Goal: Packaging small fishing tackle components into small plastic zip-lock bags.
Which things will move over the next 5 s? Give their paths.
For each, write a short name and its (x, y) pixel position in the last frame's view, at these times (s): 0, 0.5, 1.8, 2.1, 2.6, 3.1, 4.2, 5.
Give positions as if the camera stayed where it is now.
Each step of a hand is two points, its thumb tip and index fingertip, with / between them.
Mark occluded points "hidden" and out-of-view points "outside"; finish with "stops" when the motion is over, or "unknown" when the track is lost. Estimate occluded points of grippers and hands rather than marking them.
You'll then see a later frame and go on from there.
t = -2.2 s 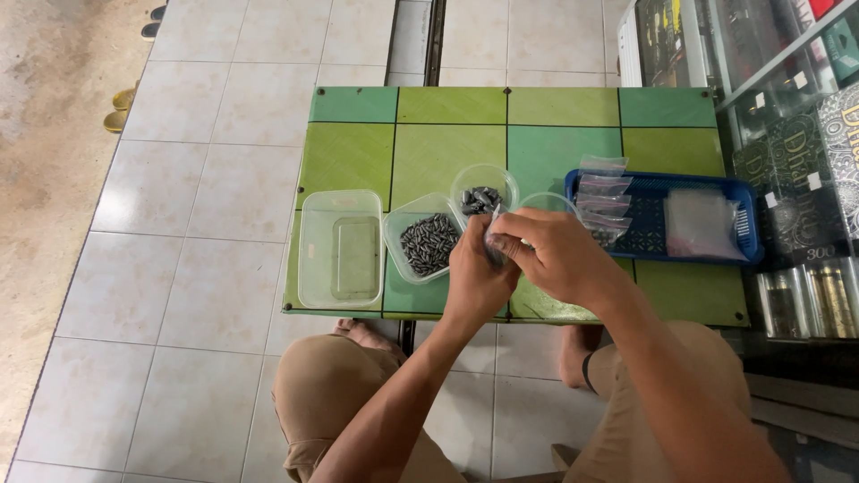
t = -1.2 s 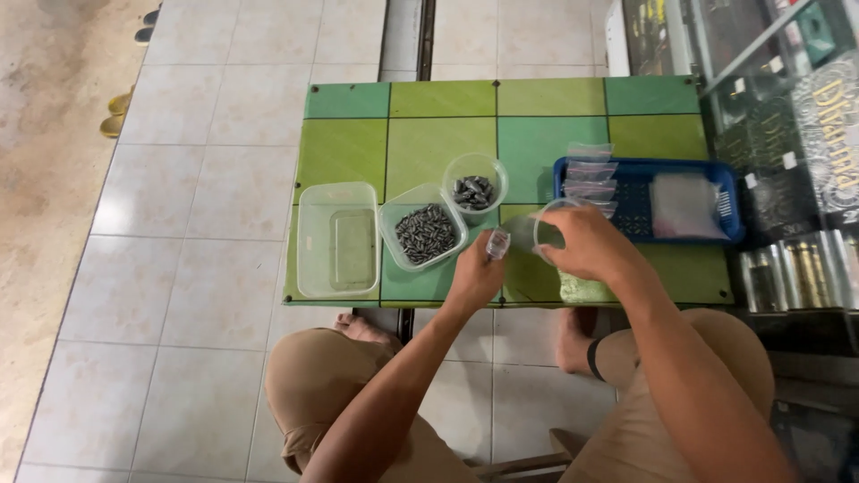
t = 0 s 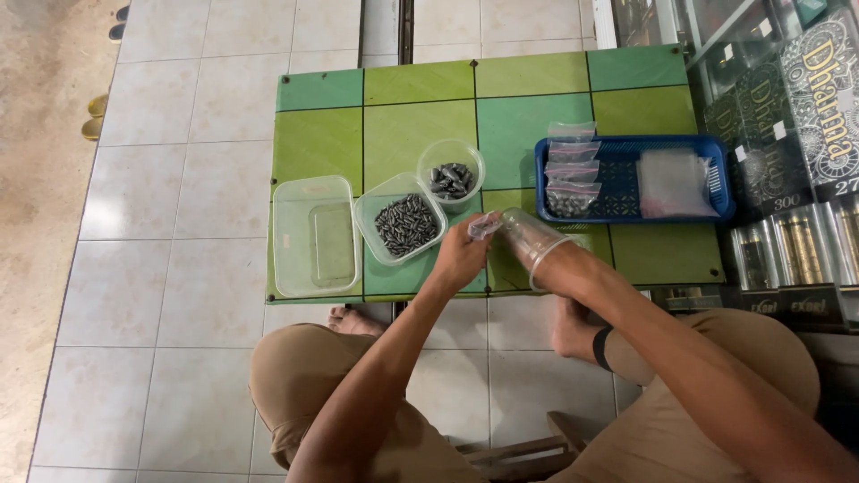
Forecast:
nearly empty clear plastic cup: (532, 243) (531, 244) (529, 234) (535, 230) (532, 220) (531, 217) (521, 231) (519, 225)
left hand: (488, 227)/(500, 223) (489, 229)/(499, 222) (489, 223)/(497, 211) (484, 218)/(492, 211) (489, 222)/(495, 224) (496, 233)/(501, 235) (490, 213)/(494, 200) (489, 222)/(476, 218)
right hand: (526, 245)/(514, 222) (535, 260)/(507, 235) (522, 253)/(527, 252) (515, 234)/(509, 243) (521, 246)/(516, 245) (529, 243)/(527, 238) (526, 225)/(519, 231) (491, 211)/(488, 200)

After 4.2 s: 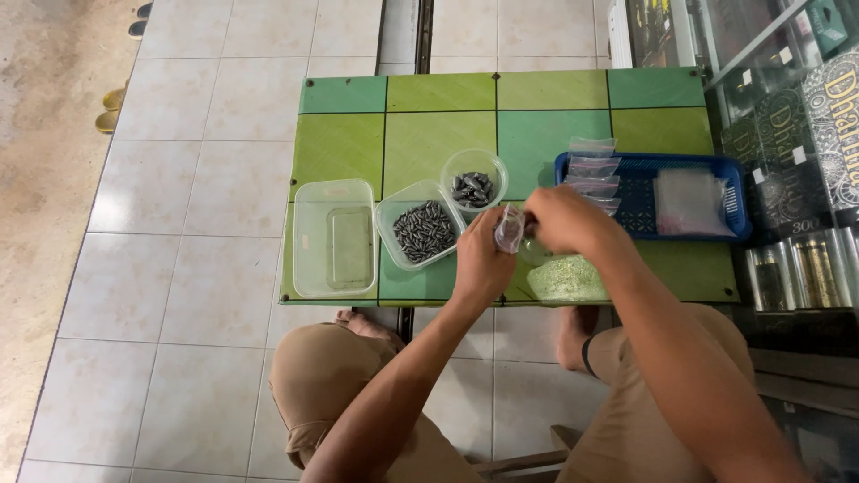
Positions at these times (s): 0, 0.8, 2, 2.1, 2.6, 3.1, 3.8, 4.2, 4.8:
small zip-lock bag: (509, 231) (494, 230) (487, 233) (487, 231) (484, 246) (504, 247) (490, 230) stops
nearly empty clear plastic cup: (540, 239) (543, 232) (543, 232) (543, 232) (543, 232) (556, 251) (539, 248) (543, 245) (541, 241)
left hand: (510, 220)/(515, 207) (509, 229)/(497, 223) (507, 238)/(493, 225) (510, 232)/(493, 220) (499, 250)/(491, 251) (513, 259)/(513, 252) (501, 236)/(506, 235) (498, 235)/(506, 231) (497, 238)/(505, 227)
right hand: (543, 234)/(536, 239) (512, 217)/(508, 206) (491, 244)/(485, 227) (491, 224)/(488, 223) (568, 212)/(564, 205) (552, 260)/(557, 249) (526, 250)/(516, 228) (528, 245)/(519, 231) (527, 256)/(520, 243)

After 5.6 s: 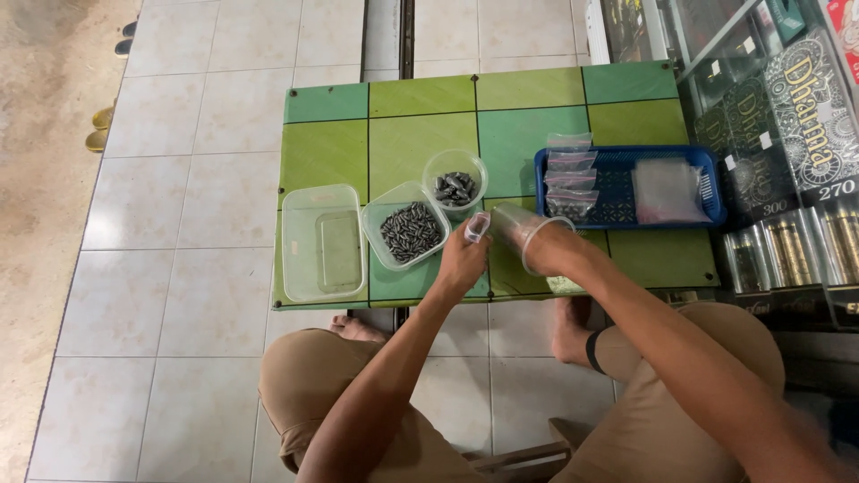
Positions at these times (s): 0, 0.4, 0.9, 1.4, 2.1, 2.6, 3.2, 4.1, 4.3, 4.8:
small zip-lock bag: (476, 228) (476, 227) (474, 230) (473, 229) (493, 233) (494, 226) (486, 229) (473, 228) (475, 233) (481, 230)
nearly empty clear plastic cup: (526, 235) (524, 234) (524, 237) (524, 234) (538, 224) (535, 225) (528, 233) (528, 237) (526, 213) (498, 166)
left hand: (487, 236)/(492, 234) (485, 235)/(494, 234) (483, 235)/(492, 227) (482, 233)/(488, 219) (509, 237)/(513, 224) (513, 224)/(502, 232) (509, 223)/(491, 227) (489, 237)/(477, 220) (487, 249)/(476, 225) (502, 234)/(486, 224)
right hand: (509, 248)/(521, 261) (509, 247)/(504, 239) (519, 255)/(500, 240) (507, 251)/(502, 245) (529, 253)/(520, 249) (518, 242)/(520, 246) (494, 203)/(492, 192) (542, 221)/(543, 195) (551, 201)/(540, 186) (536, 178)/(529, 172)

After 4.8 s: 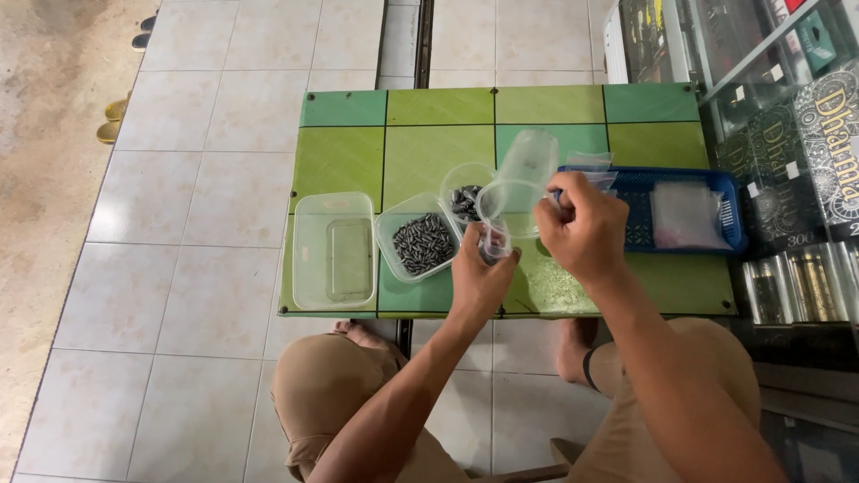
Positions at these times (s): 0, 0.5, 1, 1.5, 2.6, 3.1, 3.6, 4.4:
small zip-lock bag: (494, 243) (495, 239) (498, 237) (500, 236) (478, 245) (500, 239) (609, 183) (588, 198)
nearly empty clear plastic cup: (518, 181) (516, 171) (515, 165) (515, 166) (527, 218) (527, 218) (527, 218) (525, 229)
left hand: (515, 248)/(499, 237) (513, 241)/(497, 232) (518, 240)/(500, 231) (521, 240)/(501, 232) (458, 231)/(480, 225) (479, 226)/(489, 236) (519, 257)/(517, 229) (521, 250)/(515, 257)
right hand: (555, 195)/(549, 190) (542, 188)/(539, 192) (553, 192)/(533, 202) (551, 191)/(533, 203) (522, 205)/(553, 177) (510, 252)/(513, 228) (627, 169)/(625, 168) (520, 295)/(512, 199)

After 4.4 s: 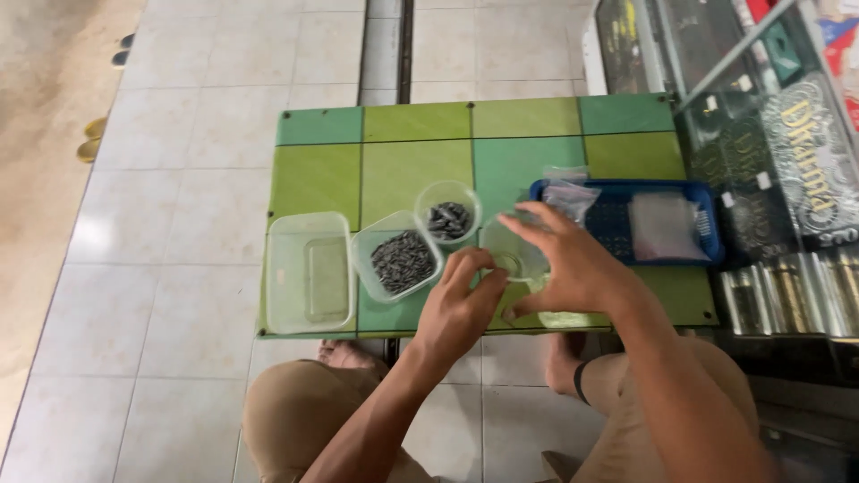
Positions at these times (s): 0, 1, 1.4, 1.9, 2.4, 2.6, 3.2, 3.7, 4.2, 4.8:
nearly empty clear plastic cup: (511, 248) (328, 236) (328, 236) (328, 236) (328, 236) (328, 236) (349, 247) stops
clear cup of large sinkers: (448, 215) (448, 215) (448, 221) (508, 233) (518, 235) (518, 234) (516, 237) stops
square tub of small sinkers: (399, 258) (399, 258) (399, 258) (409, 258) (444, 257) (443, 260) (425, 263) stops
empty clear rectangular container: (310, 272) (334, 268) (330, 269) (320, 276) (320, 276) (320, 276) (351, 281) (351, 289) (342, 283) (342, 283)
small zip-lock bag: hidden hidden hidden hidden hidden hidden hidden hidden (659, 229) (593, 240)
left hand: (507, 273)/(501, 280) (291, 288)/(289, 250) (297, 288)/(278, 254) (437, 296)/(438, 277) (468, 290)/(473, 289) (477, 304)/(460, 287) (395, 318)/(398, 296) (416, 319)/(410, 299) (591, 305)/(610, 268) (603, 273)/(569, 217)
right hand: (508, 317)/(497, 219) (331, 278)/(301, 186) (452, 246)/(421, 198) (509, 257)/(484, 203) (516, 259)/(495, 199) (515, 262)/(495, 204) (512, 264)/(491, 206) (588, 280)/(602, 206) (659, 258)/(656, 253) (591, 247)/(581, 219)

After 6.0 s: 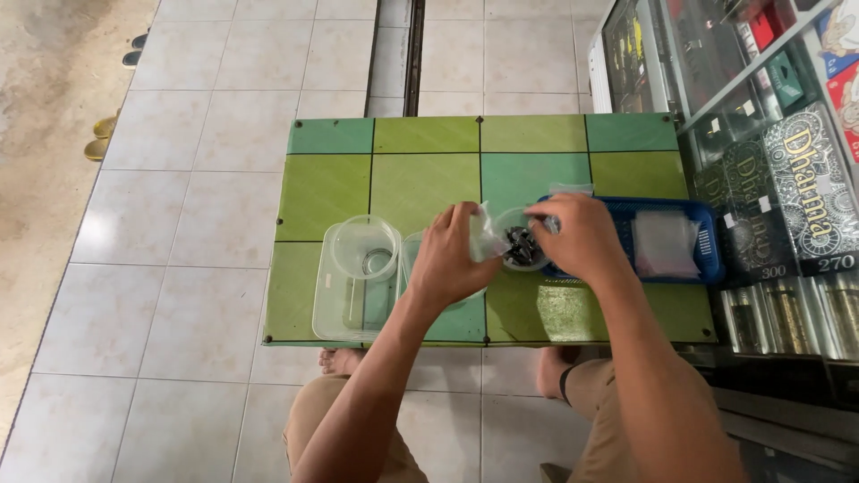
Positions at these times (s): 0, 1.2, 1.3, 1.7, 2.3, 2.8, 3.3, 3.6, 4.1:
left hand: (495, 255)/(479, 213) (496, 248)/(483, 222) (493, 249)/(479, 221) (486, 237)/(479, 219) stops
right hand: (534, 221)/(525, 211) (525, 220)/(519, 217) (529, 210)/(520, 199) (517, 249)/(514, 249) (522, 211)/(519, 205) (518, 230)/(511, 231) (522, 216)/(519, 208) (511, 237)/(519, 239) (508, 219)/(520, 208)

